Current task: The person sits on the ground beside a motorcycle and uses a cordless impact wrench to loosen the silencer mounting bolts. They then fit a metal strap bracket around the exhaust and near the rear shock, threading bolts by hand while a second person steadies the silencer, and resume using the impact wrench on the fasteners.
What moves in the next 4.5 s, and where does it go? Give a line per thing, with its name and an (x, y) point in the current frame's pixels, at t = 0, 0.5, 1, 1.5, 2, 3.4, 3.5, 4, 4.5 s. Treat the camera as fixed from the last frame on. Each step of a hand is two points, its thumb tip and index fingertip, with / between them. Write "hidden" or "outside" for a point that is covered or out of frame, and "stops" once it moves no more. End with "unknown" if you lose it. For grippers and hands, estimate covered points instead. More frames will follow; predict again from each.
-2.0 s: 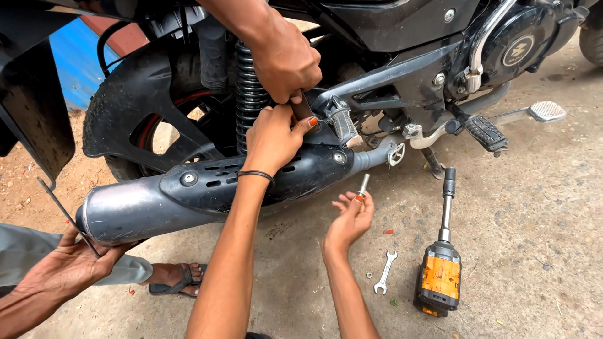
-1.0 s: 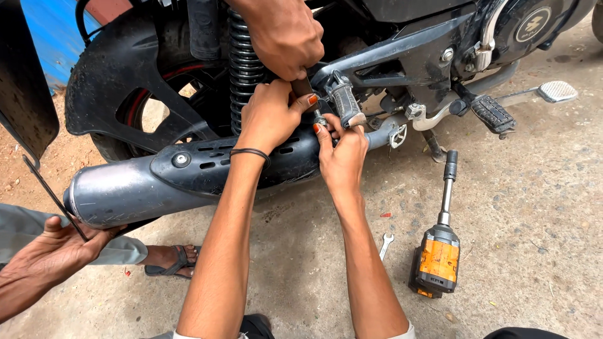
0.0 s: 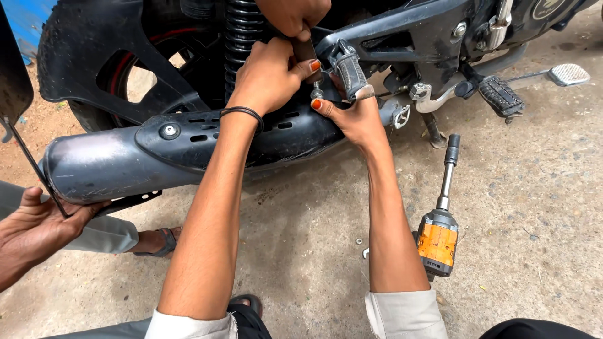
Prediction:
rusty flat metal strap with holes: (304, 51) (299, 47) (305, 55) (306, 45) (310, 46) (339, 58) outside stops
left hand: (314, 63)/(292, 58) (313, 64)/(295, 60) (324, 64)/(302, 70) (322, 62)/(304, 67) (318, 60)/(311, 64) (335, 54)/(325, 58) (308, 48)/(299, 57) (300, 101)/(266, 83) (296, 96)/(266, 76)
right hand: (313, 105)/(331, 74) (318, 103)/(326, 77) (316, 109)/(326, 81) (311, 105)/(328, 78) (315, 104)/(331, 75) (323, 82)/(331, 75) (321, 84)/(330, 77) (331, 208)/(336, 209) (370, 237)/(386, 238)

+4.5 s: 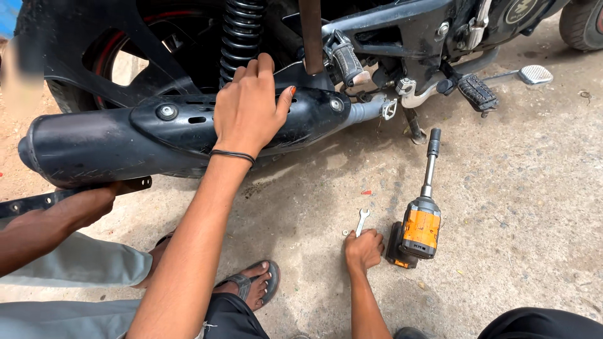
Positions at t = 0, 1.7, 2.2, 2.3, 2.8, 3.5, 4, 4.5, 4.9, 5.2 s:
rusty flat metal strap with holes: (312, 34) (312, 34) (312, 34) (312, 34) (312, 34) (312, 34) (312, 34) outside outside outside
left hand: (293, 90)/(264, 69) (313, 123)/(306, 103) (304, 121)/(297, 102) (307, 124)/(301, 105) (336, 141)/(337, 123) (358, 149)/(364, 150) (329, 126)/(335, 121) (333, 128)/(334, 118) (316, 168)/(319, 172) (288, 132)/(287, 127)

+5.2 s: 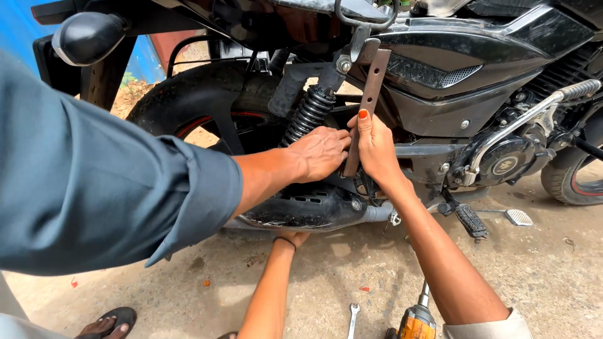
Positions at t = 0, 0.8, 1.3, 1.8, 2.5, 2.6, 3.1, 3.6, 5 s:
rusty flat metal strap with holes: (367, 112) (366, 121) (381, 129) (367, 120) (349, 111) (345, 117) (356, 103) (365, 105) (387, 123)
left hand: (300, 210)/(300, 204) (380, 301)/(383, 305) (345, 131)/(350, 133) (321, 114)/(321, 118) (329, 179)/(328, 169) (322, 164)/(330, 161) (336, 153)/(353, 169) (348, 153)/(342, 157) (331, 181)/(338, 180)
right hand: (362, 112)/(352, 127) (386, 112)/(364, 114) (385, 92)/(386, 90) (370, 99)/(365, 73) (355, 92)/(351, 61) (350, 101)/(345, 90) (383, 84)/(367, 81) (424, 75)/(403, 81) (421, 85)/(414, 91)

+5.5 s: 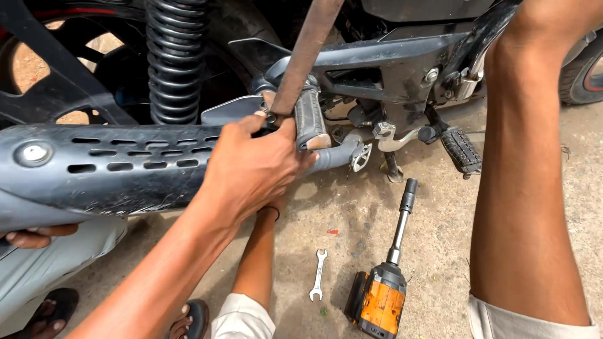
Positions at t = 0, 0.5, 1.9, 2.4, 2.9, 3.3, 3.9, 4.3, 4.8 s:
rusty flat metal strap with holes: (303, 45) (271, 76) hidden hidden (338, 39) (339, 44) (274, 128) stops
large flat washer: hidden hidden (307, 253) (302, 273) outside (285, 330) outside outside outside
small steel nut: hidden hidden hidden hidden (326, 268) (323, 271) outside outside outside
left hand: (247, 106)/(257, 109) (258, 202)/(264, 187) (303, 250)/(305, 247) (279, 237)/(284, 236) (256, 161)/(258, 170) (271, 155)/(280, 161) (265, 152)/(277, 156) (285, 159)/(293, 151) (272, 121)/(283, 118)

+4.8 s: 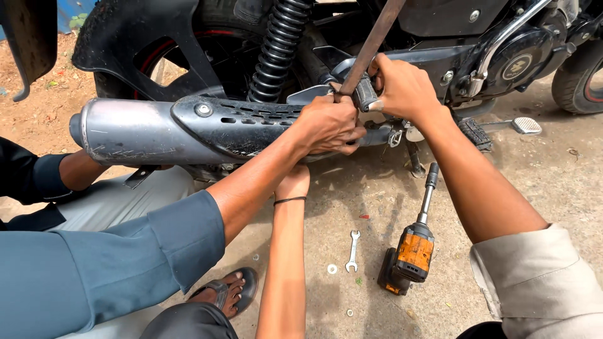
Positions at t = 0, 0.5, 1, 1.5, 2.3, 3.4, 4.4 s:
left hand: (322, 107)/(330, 104) (323, 74)/(334, 69) (339, 18)/(348, 16) outside outside (252, 160)/(274, 132) (254, 166)/(278, 145)
right hand: (366, 101)/(375, 76) (346, 109)/(364, 55) (339, 108)/(370, 66) (341, 109)/(371, 62) (337, 112)/(365, 65) stops

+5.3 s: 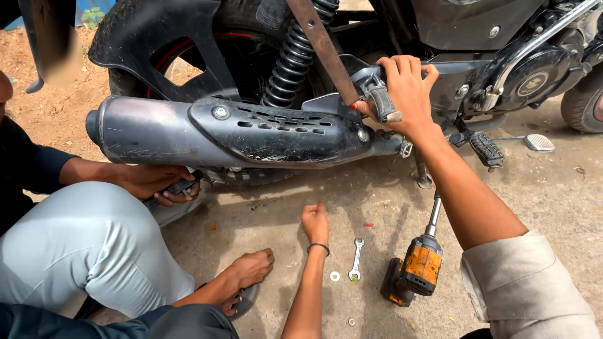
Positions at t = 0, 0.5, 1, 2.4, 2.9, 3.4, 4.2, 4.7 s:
large flat washer: (334, 276) (345, 280) hidden (358, 277) (358, 277) (349, 269) (328, 262) (326, 256)
small thin washer: (263, 262) (263, 262) (263, 262) hidden (327, 248) hidden hidden hidden
left hand: (323, 208)/(321, 211) (306, 264)/(300, 259) (309, 262)/(308, 256) (310, 215)/(337, 221) (319, 221)/(328, 239) (350, 277)/(346, 262) (329, 261)/(325, 261) (323, 255)/(322, 254)
right hand: (352, 111)/(380, 65) (359, 116)/(390, 75) (364, 112)/(393, 69) (363, 119)/(397, 72) stops

